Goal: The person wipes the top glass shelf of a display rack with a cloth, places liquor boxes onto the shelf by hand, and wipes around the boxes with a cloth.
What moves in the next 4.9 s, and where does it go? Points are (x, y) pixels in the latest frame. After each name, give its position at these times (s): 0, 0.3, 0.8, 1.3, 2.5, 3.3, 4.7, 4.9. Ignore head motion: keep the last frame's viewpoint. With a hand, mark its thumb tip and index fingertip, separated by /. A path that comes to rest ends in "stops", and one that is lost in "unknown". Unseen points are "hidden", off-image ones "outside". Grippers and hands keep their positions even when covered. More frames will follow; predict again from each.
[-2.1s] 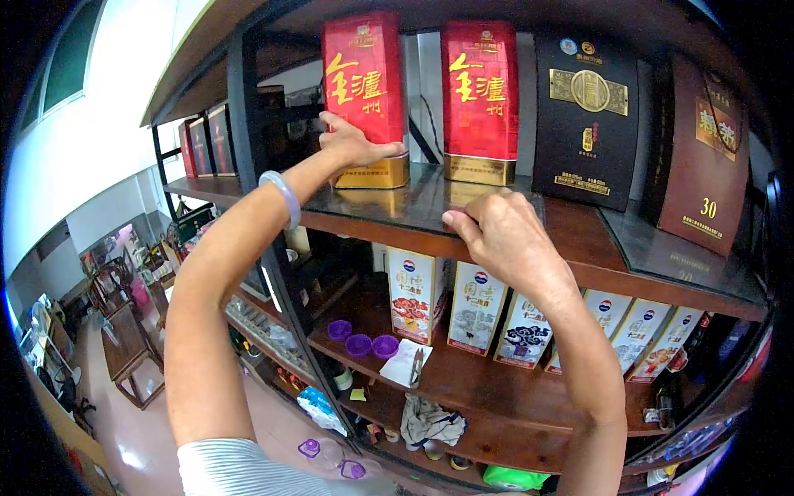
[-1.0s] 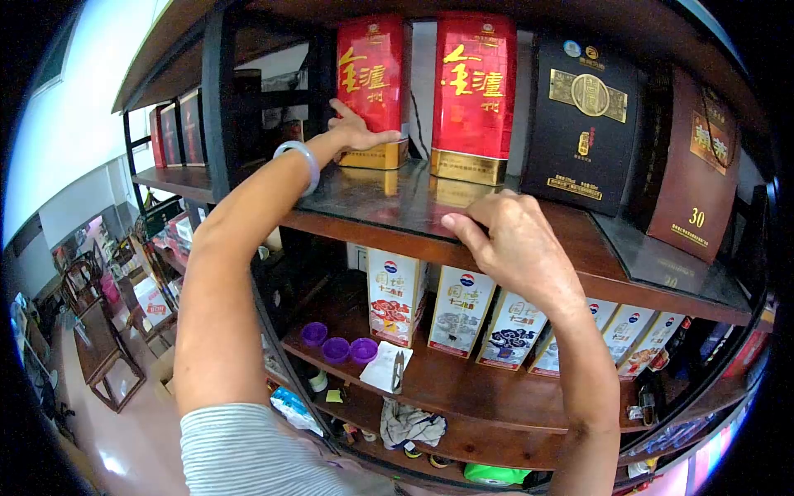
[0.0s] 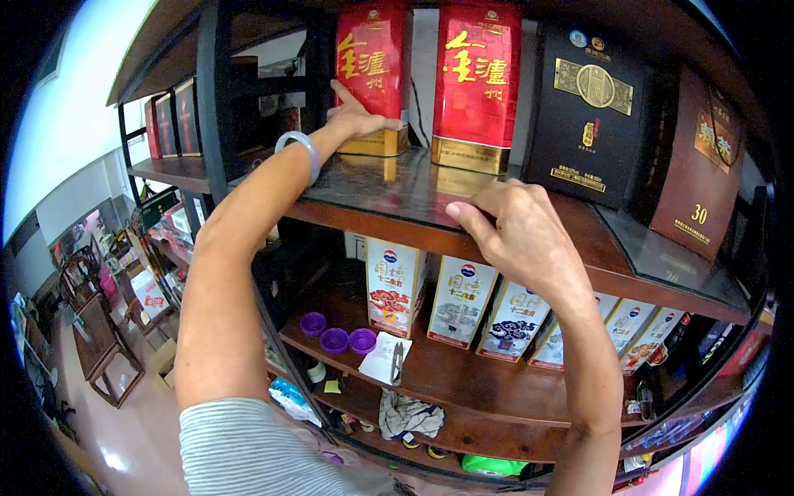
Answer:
red and gold liquor tin: (371, 79) (367, 80) (360, 78) (362, 78) (307, 95) (307, 95) (358, 79) (355, 81)
red and gold liquor tin: (476, 87) (476, 87) (476, 87) (476, 87) (471, 86) (451, 88) stops
left hand: (401, 125)/(329, 81) (393, 124)/(326, 83) (388, 126)/(322, 85) (388, 127)/(326, 87) (360, 208)/(337, 194) (364, 210)/(339, 191) (383, 143)/(326, 86) (380, 144)/(319, 90)
right hand: (458, 206)/(483, 220) (457, 206)/(484, 220) (458, 206)/(484, 221) (459, 206)/(487, 222) (465, 132)/(490, 128) (447, 132)/(475, 114) (441, 135)/(489, 118) (443, 135)/(488, 122)

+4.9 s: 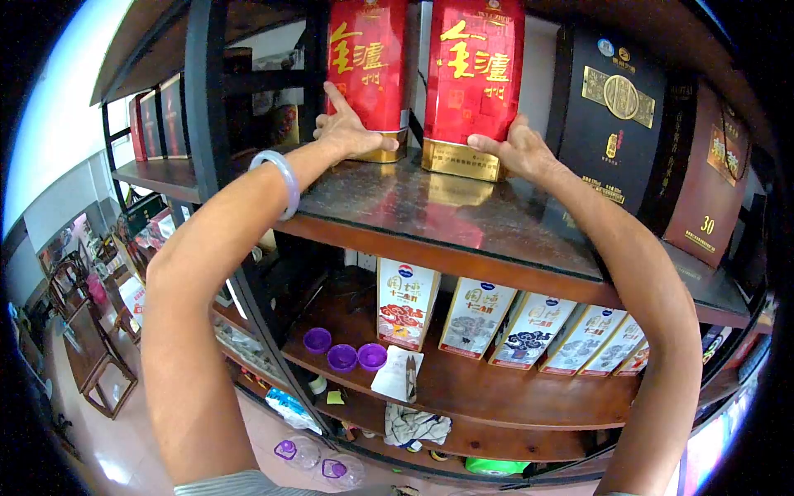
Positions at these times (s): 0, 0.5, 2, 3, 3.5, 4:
red and gold liquor tin: (367, 77) (365, 74) (363, 74) (352, 71) (356, 66) (375, 65)
red and gold liquor tin: (473, 87) (473, 85) (475, 85) (475, 84) (475, 81) (489, 73)
left hand: (393, 147)/(324, 86) (394, 151)/(321, 87) (397, 134)/(324, 74) (389, 143)/(307, 75) (389, 150)/(315, 74) (580, 180)/(553, 169)
right hand: (468, 141)/(510, 127) (467, 143)/(498, 124) (468, 145)/(509, 126) (471, 152)/(497, 127) (475, 148)/(498, 136) (639, 201)/(652, 193)

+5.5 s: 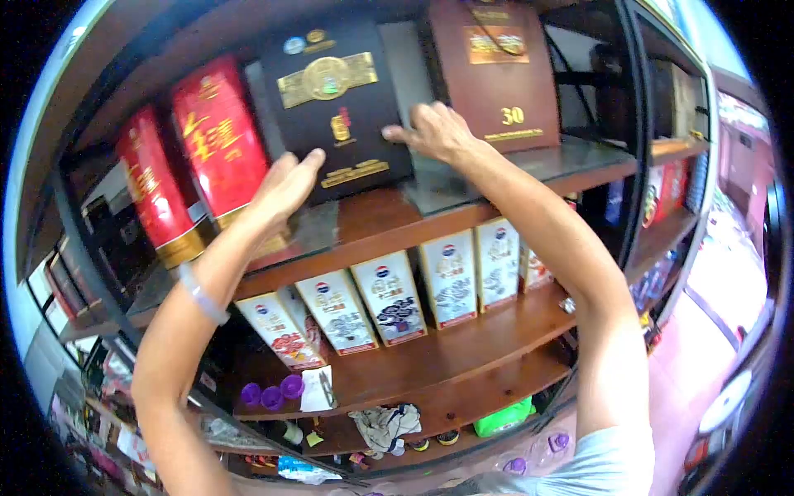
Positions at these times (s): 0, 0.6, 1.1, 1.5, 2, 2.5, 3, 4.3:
brown liquor gift bag marked 30: (496, 72) (497, 75) (497, 75) (496, 79) (503, 111) (513, 177) stops
left hand: (320, 153)/(307, 164) (467, 135)/(442, 136) (493, 147)/(470, 142) (491, 149)/(463, 141) unknown
right hand: (391, 132)/(420, 123) (550, 128)/(558, 120) (557, 130)/(556, 124) (560, 121)/(563, 121) unknown

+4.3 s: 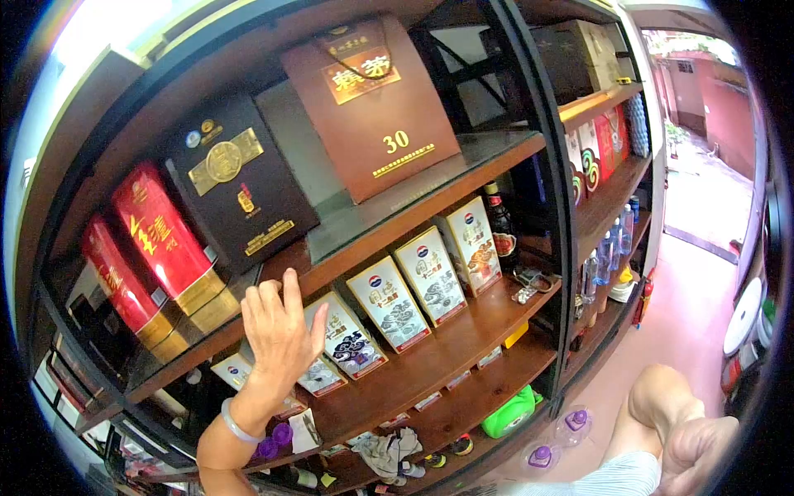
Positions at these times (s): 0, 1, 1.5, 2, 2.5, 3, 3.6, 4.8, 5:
black liquor box with gold emblem: (238, 180) (238, 180) (238, 180) (238, 180) (238, 180) (238, 180) (239, 181) (263, 169) (267, 165)
brown liquor gift bag marked 30: (372, 105) (390, 108) (384, 107) (388, 107) (391, 104) (377, 105) stops
left hand: (320, 305)/(289, 274) (363, 152)/(334, 160) (370, 157)/(349, 159) (379, 151)/(361, 156) (387, 155)/(367, 165) (223, 241)/(207, 259) (237, 250)/(230, 259) (257, 237)/(250, 254) (256, 238)/(248, 254)

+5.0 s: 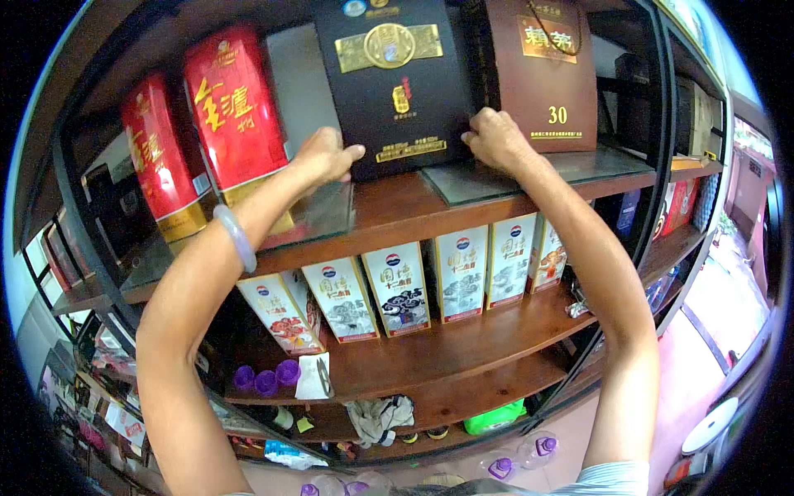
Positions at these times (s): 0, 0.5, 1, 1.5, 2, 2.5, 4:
black liquor box with gold emblem: (397, 78) (395, 88) (384, 93) (381, 82) stops
left hand: (361, 150)/(341, 164) (352, 148)/(332, 160) (342, 151)/(326, 162) (333, 153)/(316, 157) (270, 152)/(190, 130) (285, 161)/(205, 125) (300, 145)/(208, 124)
right hand: (466, 137)/(476, 129) (466, 141)/(471, 138) (461, 142)/(464, 137) (470, 137)/(465, 135) (480, 130)/(473, 133) stops

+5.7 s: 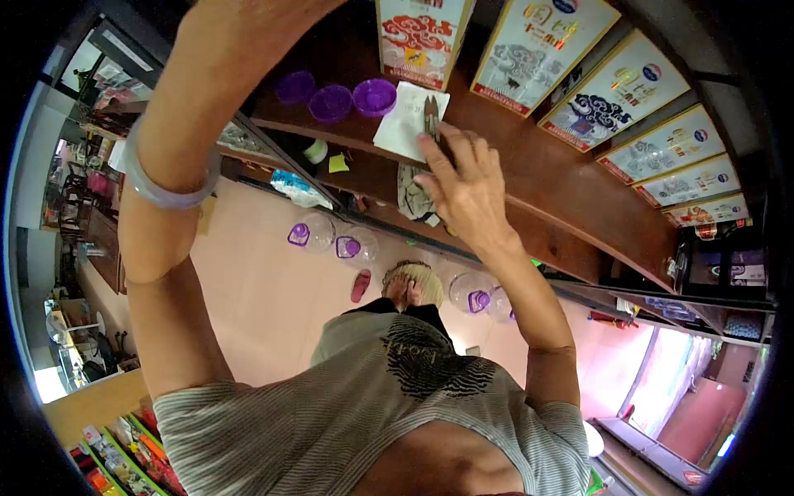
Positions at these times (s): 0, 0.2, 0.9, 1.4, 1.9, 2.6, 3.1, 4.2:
white paper with metal snips: (413, 122) (410, 121) (446, 134) (722, 183) hidden hidden hidden hidden
right hand: (427, 179)/(429, 143) (420, 173)/(414, 148) (485, 162)/(479, 145) unknown

